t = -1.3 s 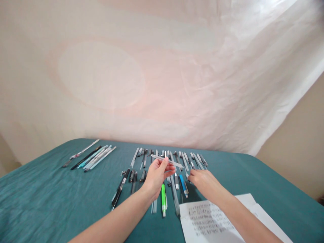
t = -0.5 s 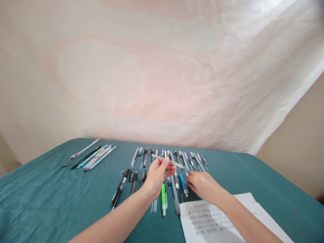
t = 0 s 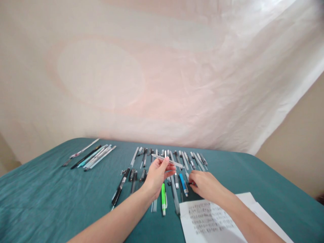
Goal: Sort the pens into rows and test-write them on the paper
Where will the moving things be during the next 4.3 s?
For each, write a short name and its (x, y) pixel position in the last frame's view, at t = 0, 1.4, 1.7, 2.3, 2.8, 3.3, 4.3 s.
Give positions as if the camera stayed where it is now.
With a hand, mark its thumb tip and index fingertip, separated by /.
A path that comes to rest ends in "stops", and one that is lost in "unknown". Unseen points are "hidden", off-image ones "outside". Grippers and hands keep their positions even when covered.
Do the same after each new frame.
translucent grey pen barrel: (168, 161) (160, 159) (164, 160) (176, 164) (178, 166) (180, 167) (200, 183)
thin black ink refill: hidden (208, 175) (204, 181) (199, 185) (197, 186) (198, 187) (204, 196)
left hand: (168, 159)/(169, 162) (159, 156)/(161, 161) (163, 158)/(165, 163) (172, 162)/(173, 169) (173, 163)/(174, 170) (175, 164)/(175, 171) (197, 187)/(198, 193)
right hand: (194, 184)/(192, 185) (228, 183)/(231, 189) (221, 186)/(222, 192) (216, 197)/(215, 202) (210, 198)/(213, 203) (213, 207)/(209, 204) (194, 179)/(194, 184)

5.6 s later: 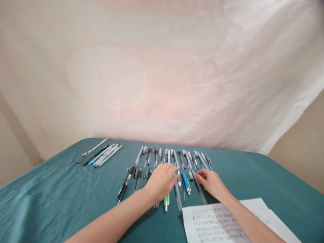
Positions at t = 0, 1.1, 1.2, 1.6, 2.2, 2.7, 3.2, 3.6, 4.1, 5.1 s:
translucent grey pen barrel: (199, 189) (207, 189) (207, 189) (207, 189) (207, 189) (207, 189) (207, 189) (207, 189) hidden hidden
white and pale blue pen: (109, 155) (177, 170) (188, 180) (194, 195) (190, 203) (193, 207) (196, 210) (197, 209) (195, 206) (197, 198)
small clear pen cap: hidden hidden hidden (195, 175) (192, 174) (200, 165) (198, 174) (198, 174) hidden hidden
left hand: (177, 176)/(180, 173) (178, 166)/(180, 168) (192, 175)/(192, 178) (196, 178)/(201, 184) (195, 180)/(195, 189) (195, 184)/(200, 186) (199, 188)/(203, 190) (197, 185)/(203, 190) (196, 183)/(200, 189) (198, 186)/(202, 194)
right hand: (195, 174)/(197, 179) (205, 161)/(201, 167) (206, 160)/(200, 165) (196, 170)/(191, 173) (193, 171)/(192, 181) (204, 163)/(200, 167) (198, 171)/(199, 174) (199, 171)/(199, 174) (192, 173)/(195, 180) (198, 170)/(196, 174)

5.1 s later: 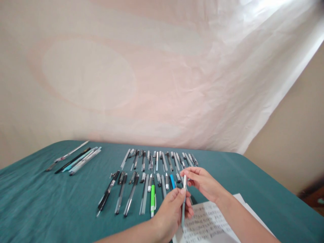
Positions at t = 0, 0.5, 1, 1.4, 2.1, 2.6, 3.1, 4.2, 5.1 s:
white and pale blue pen: (184, 200) (184, 201) (184, 201) (184, 201) (183, 202) (184, 203) (185, 202) (185, 203) (189, 206)
left hand: (185, 188)/(189, 196) (184, 189)/(189, 196) (185, 190)/(189, 196) (184, 189)/(189, 196) (185, 191)/(189, 198) (186, 190)/(189, 199) (187, 191)/(190, 199) (187, 192)/(191, 200) (191, 195)/(195, 204)
right hand: (185, 172)/(183, 176) (185, 174)/(183, 177) (185, 174)/(184, 177) (186, 171)/(180, 175) (189, 171)/(185, 171) (194, 181)/(192, 181) (191, 182)/(191, 183) (188, 175)/(185, 179) (189, 172)/(189, 174)

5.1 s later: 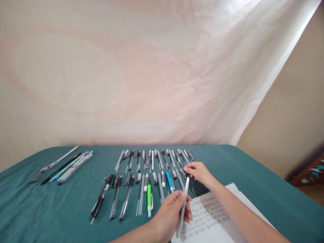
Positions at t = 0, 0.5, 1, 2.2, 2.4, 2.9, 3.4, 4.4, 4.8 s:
white and pale blue pen: (184, 203) (193, 202) (217, 177) (194, 192) (190, 193) (188, 193) (199, 193) stops
translucent grey pen: (75, 168) (75, 168) (75, 168) (75, 168) (75, 168) (72, 171) (97, 180) (174, 206) (171, 214)
left hand: (186, 192)/(190, 200) (184, 190)/(188, 198) (185, 189)/(193, 204) (134, 158)/(135, 157) (99, 158)/(100, 157) (83, 163)/(84, 164) unknown
right hand: (184, 168)/(185, 171) (188, 169)/(187, 172) (195, 159)/(194, 162) (188, 173)/(191, 177) (189, 175)/(190, 178) (189, 174)/(190, 179) (193, 173)/(189, 175) (178, 172)/(180, 179) (175, 176)/(178, 183)

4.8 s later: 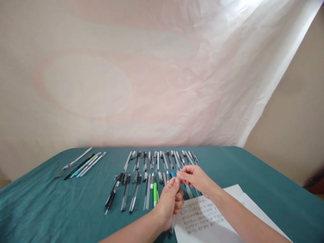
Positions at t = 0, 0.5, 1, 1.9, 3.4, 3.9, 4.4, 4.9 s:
translucent grey pen: (174, 206) (181, 210) (183, 209) (184, 190) (161, 174) stops
small clear pen cap: (178, 177) (196, 166) (194, 171) hidden hidden hidden hidden hidden
left hand: (179, 178)/(180, 186) (183, 184)/(191, 190) (187, 187)/(191, 190) (185, 182)/(190, 187) (166, 172)/(168, 174) stops
right hand: (177, 173)/(181, 180) (195, 164)/(196, 165) (193, 170)/(194, 171) (185, 165)/(187, 171) (178, 173)/(177, 182) (177, 174)/(178, 180) (177, 174)/(177, 182) (176, 177)/(177, 179)

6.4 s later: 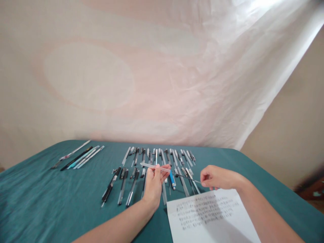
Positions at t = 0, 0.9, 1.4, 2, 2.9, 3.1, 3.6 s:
translucent grey pen: (155, 167) (158, 169) (161, 169) (161, 169) (163, 170) (164, 170) (166, 171)
thin black ink refill: (190, 179) (203, 181) (202, 181) (203, 180) (202, 182) (201, 182) (202, 184)
left hand: (160, 166)/(161, 169) (163, 167)/(164, 170) (164, 168)/(166, 171) (166, 168)/(166, 171) (167, 169)/(168, 172) (168, 169)/(169, 172) (170, 170)/(172, 174)
right hand: (205, 184)/(205, 187) (218, 188)/(217, 191) (208, 185)/(211, 187) (211, 185)/(211, 187) (208, 186)/(210, 188) (205, 185)/(208, 187) (194, 168)/(197, 171)

